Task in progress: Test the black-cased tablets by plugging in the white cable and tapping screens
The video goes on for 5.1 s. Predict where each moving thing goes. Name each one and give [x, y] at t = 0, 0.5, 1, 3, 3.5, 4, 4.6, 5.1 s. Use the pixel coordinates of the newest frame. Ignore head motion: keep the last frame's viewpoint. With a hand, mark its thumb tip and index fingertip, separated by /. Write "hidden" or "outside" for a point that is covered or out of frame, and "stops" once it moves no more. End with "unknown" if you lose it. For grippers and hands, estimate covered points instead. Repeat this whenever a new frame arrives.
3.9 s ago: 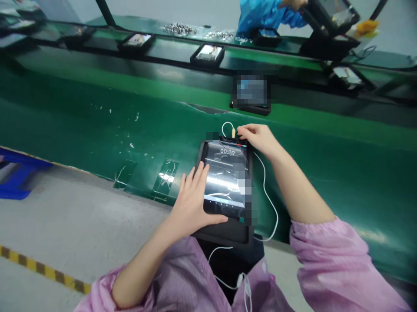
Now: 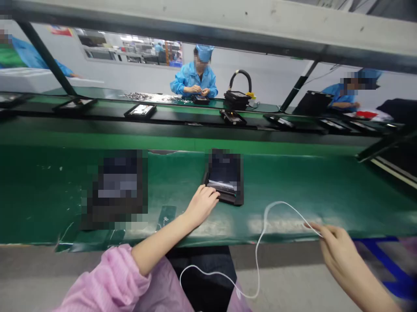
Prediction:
white earphone cable: [258, 247] [253, 245] [247, 242] hidden hidden [241, 227] [231, 219] [206, 219]
black tablet: [223, 173] [199, 219] [193, 223] [191, 201] [191, 201] [193, 202] [189, 193] [189, 197]
black foam tray: [223, 179] [201, 230] [199, 236] [193, 219] stops
left hand: [218, 199]/[221, 197] [186, 272]/[195, 269] [202, 286]/[180, 235] [161, 208]/[173, 206] [161, 211]/[174, 205] [162, 213]/[174, 208] [160, 208]/[173, 205] [160, 200]/[171, 196]

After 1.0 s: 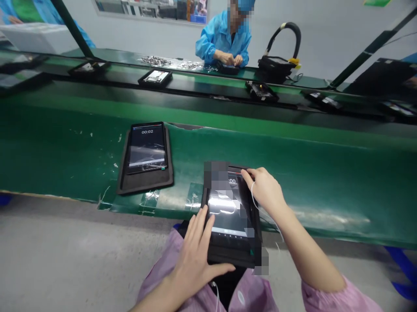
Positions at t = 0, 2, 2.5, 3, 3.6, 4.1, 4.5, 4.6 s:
white earphone cable: [279, 231] hidden hidden [310, 224] [289, 211] [258, 208] [272, 220] [272, 220]
black tablet: [229, 206] [252, 189] [255, 189] [257, 192] [251, 182] [243, 181] [226, 171] [226, 171]
black foam tray: [231, 218] [222, 201] stops
left hand: [233, 263]/[215, 215] [203, 188]/[211, 186] [204, 191]/[214, 186] [204, 193]/[213, 189] [202, 188]/[210, 185] [202, 180]/[209, 175] [206, 145]/[210, 158] [207, 142]/[210, 156]

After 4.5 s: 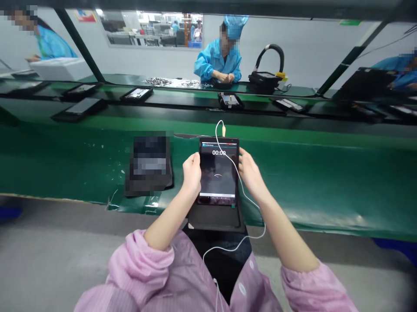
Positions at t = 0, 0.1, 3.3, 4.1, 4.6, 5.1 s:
white earphone cable: [259, 211] [259, 211] [251, 203] [253, 205] [247, 200] [250, 201]
black tablet: [218, 172] [220, 174] [218, 169] [219, 169] [213, 169] [210, 164]
left hand: [200, 149]/[204, 161] [200, 147]/[204, 159] [216, 189]/[201, 168] [214, 189]/[201, 168] [227, 204]/[202, 167] [222, 202]/[204, 171]

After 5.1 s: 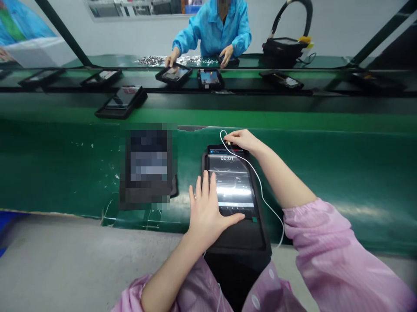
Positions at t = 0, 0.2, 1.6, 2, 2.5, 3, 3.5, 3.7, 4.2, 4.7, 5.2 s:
white earphone cable: [274, 212] [273, 211] [316, 214] [328, 202] [343, 186] [357, 172] [339, 199] [338, 198] [320, 226] [289, 220] [284, 212]
black tablet: [230, 182] [227, 181] [298, 125] [292, 89] [294, 98] stops
black foam tray: [233, 204] [233, 204] [269, 144] [279, 105] [296, 106] stops
tablet in black tray: [121, 101] [121, 101] [121, 101] [121, 101] [155, 96] [170, 99] [205, 103] [212, 102] [231, 190] [234, 221] [234, 216]
left hand: [237, 212]/[213, 173] [239, 213]/[214, 174] [242, 175]/[228, 144] [252, 127]/[239, 111] [178, 112]/[174, 106] [180, 121]/[178, 116] [207, 127]/[206, 119] [218, 126]/[217, 118] [235, 230]/[241, 230] [234, 239]/[219, 206] [233, 240]/[216, 198]
right hand: [224, 138]/[225, 144] [223, 138]/[228, 144] [405, 139]/[383, 149] unknown

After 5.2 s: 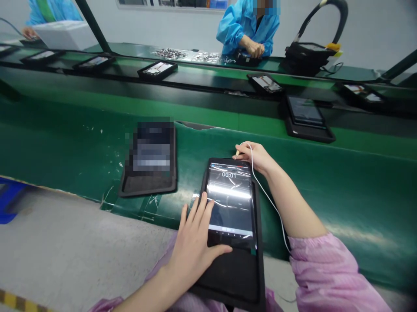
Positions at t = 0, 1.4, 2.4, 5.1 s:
white earphone cable: [281, 225] [282, 228] [278, 235] [289, 250]
tablet in black tray: [229, 221] [230, 218] [233, 232] [243, 224]
left hand: [225, 244]/[214, 200] [224, 241]/[214, 200] [227, 239]/[206, 194] [234, 212]/[215, 176]
right hand: [230, 144]/[239, 150] [225, 148]/[236, 154] [238, 151]/[240, 155] outside

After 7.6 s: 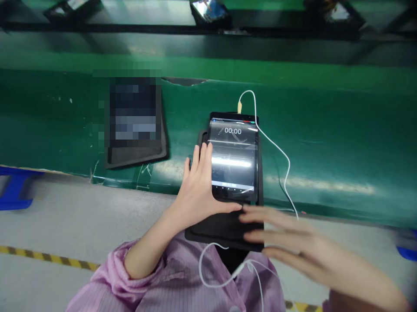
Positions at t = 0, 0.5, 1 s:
left hand: [238, 203]/[212, 140] [236, 200]/[213, 145] [238, 203]/[217, 149]
right hand: [262, 248]/[242, 241] [239, 98]/[244, 108] [229, 101]/[238, 108]

